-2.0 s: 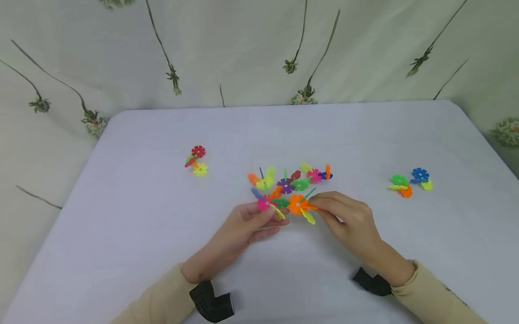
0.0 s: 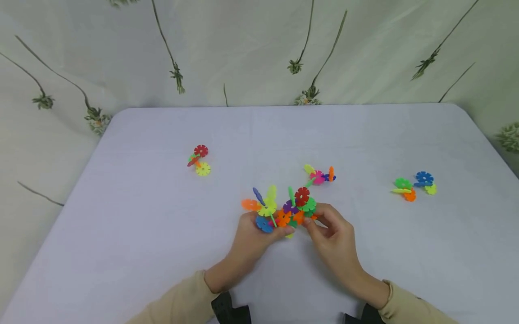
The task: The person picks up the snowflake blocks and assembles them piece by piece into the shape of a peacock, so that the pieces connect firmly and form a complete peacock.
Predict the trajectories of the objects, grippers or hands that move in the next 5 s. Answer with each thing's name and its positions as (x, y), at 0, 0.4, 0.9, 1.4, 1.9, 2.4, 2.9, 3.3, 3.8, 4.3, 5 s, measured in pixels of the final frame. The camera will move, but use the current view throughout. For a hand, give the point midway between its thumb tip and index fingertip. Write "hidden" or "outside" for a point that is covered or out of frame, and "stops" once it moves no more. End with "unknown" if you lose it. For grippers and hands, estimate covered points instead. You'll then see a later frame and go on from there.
large multicolored snowflake block assembly: (287, 214) (289, 214) (297, 200) (279, 193) (272, 198) (277, 200) (279, 203) (278, 200) (278, 193) (288, 214) (289, 239)
orange, green and yellow snowflake cluster: (405, 190) (405, 190) (405, 190) (402, 190) (326, 206) (311, 214) (302, 221) (303, 216) (299, 211) (299, 238) (285, 263)
blue and yellow snowflake cluster: (426, 182) (426, 182) (426, 182) (426, 182) (426, 182) (426, 182) (426, 182) (426, 182) (426, 182) (426, 182) (388, 173)
left hand: (279, 218) (281, 219) (274, 214) (256, 207) (267, 215) (270, 218) (270, 221) (269, 216) (262, 211) (262, 219) (263, 230)
right hand: (291, 216) (292, 216) (301, 201) (384, 188) (327, 201) (309, 217) (301, 223) (298, 218) (306, 213) unknown

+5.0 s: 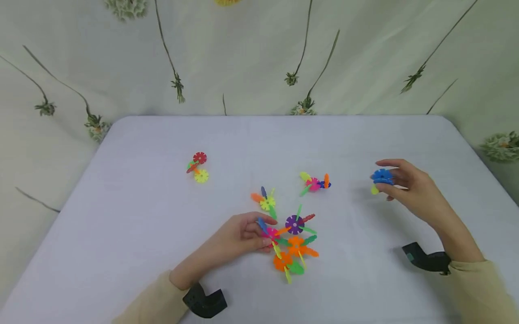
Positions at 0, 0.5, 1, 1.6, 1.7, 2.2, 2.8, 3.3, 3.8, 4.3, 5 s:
large multicolored snowflake block assembly: (288, 242) (275, 269) (276, 273) (276, 278) (277, 284) (278, 291) (275, 279) (266, 294) (264, 301) (270, 312) (258, 259)
orange, green and yellow snowflake cluster: (286, 265) (253, 285) (255, 286) (254, 291) (255, 294) (256, 301) (256, 291) (242, 303) (238, 308) (246, 319) (251, 291)
blue and yellow snowflake cluster: (381, 179) (289, 212) (287, 212) (285, 220) (284, 224) (286, 229) (292, 220) (293, 235) (293, 246) (300, 262) (238, 216)
left hand: (263, 234) (260, 244) (259, 245) (261, 250) (262, 253) (263, 259) (258, 250) (257, 260) (258, 268) (267, 281) (237, 248)
right hand: (364, 177) (277, 206) (275, 207) (272, 220) (273, 223) (273, 227) (272, 227) (276, 242) (279, 255) (285, 275) (261, 213)

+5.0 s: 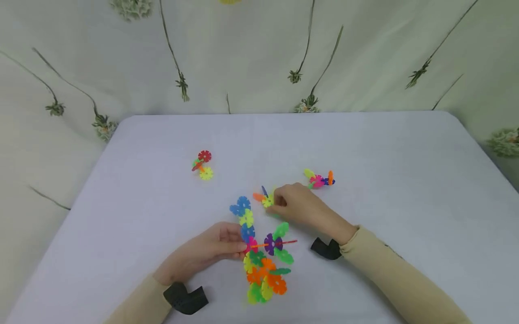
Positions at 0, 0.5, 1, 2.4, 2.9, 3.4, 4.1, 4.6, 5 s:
large multicolored snowflake block assembly: (263, 255) (271, 248) (273, 255) (280, 258) (282, 250) (284, 217) (268, 214) (260, 211) (258, 211)
orange, green and yellow snowflake cluster: (257, 286) (268, 276) (264, 285) (278, 287) (282, 279) (281, 254) (267, 251) (263, 250) (263, 249)
blue and yellow snowflake cluster: (243, 212) (246, 207) (255, 206) (253, 217) (253, 212) (276, 179) (275, 177) (271, 173) (271, 171)
yellow snowflake cluster with orange, navy and green pieces: (266, 199) (287, 191) (275, 213) (275, 223) (276, 215) (287, 186) (266, 180) (255, 176) (253, 175)
left hand: (243, 244) (246, 241) (249, 242) (262, 242) (262, 232) (266, 209) (258, 208) (255, 205) (253, 202)
right hand: (265, 210) (273, 211) (264, 229) (268, 237) (267, 231) (279, 204) (286, 191) (323, 180) (320, 183)

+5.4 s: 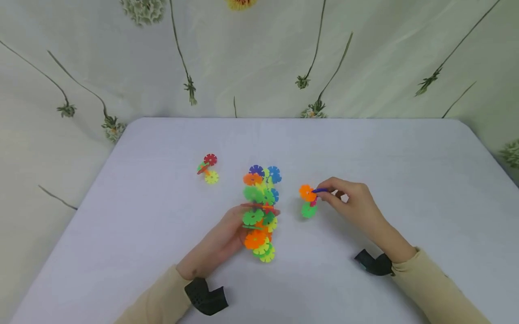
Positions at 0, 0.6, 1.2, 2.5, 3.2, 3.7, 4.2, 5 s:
large multicolored snowflake block assembly: (261, 214) (268, 220) (270, 222) (271, 220) (275, 221) (290, 221) (296, 217) (296, 218)
orange, green and yellow snowflake cluster: (265, 254) (270, 259) (271, 260) (275, 257) (276, 261) (287, 260) (293, 253) (292, 253)
blue and yellow snowflake cluster: (273, 176) (279, 187) (279, 190) (279, 188) (283, 186) hidden hidden hidden
yellow snowflake cluster with orange, navy and green pieces: (255, 178) (264, 185) (266, 187) (264, 185) (271, 185) (283, 188) (286, 183) (287, 183)
pink snowflake cluster with multicolored pieces: (311, 200) (298, 217) (299, 217) (296, 217) (298, 219) (309, 222) (314, 218) (315, 219)
left hand: (254, 207) (260, 213) (261, 214) (262, 211) (265, 213) (272, 214) unknown
right hand: (307, 195) (290, 213) (290, 214) (281, 215) (277, 218) (287, 216) (294, 211) (293, 212)

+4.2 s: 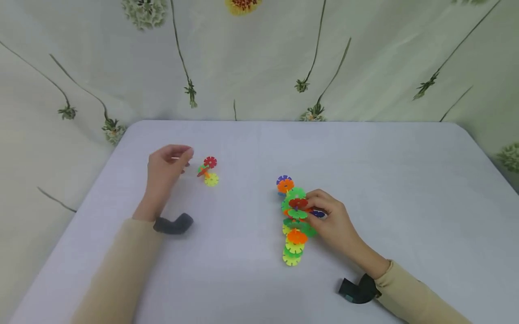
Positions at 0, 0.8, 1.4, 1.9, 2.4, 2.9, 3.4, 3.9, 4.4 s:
red and yellow snowflake cluster: (208, 171) (202, 178) (202, 187) (217, 191) (260, 218) (268, 224) (270, 226) (270, 222) (273, 220)

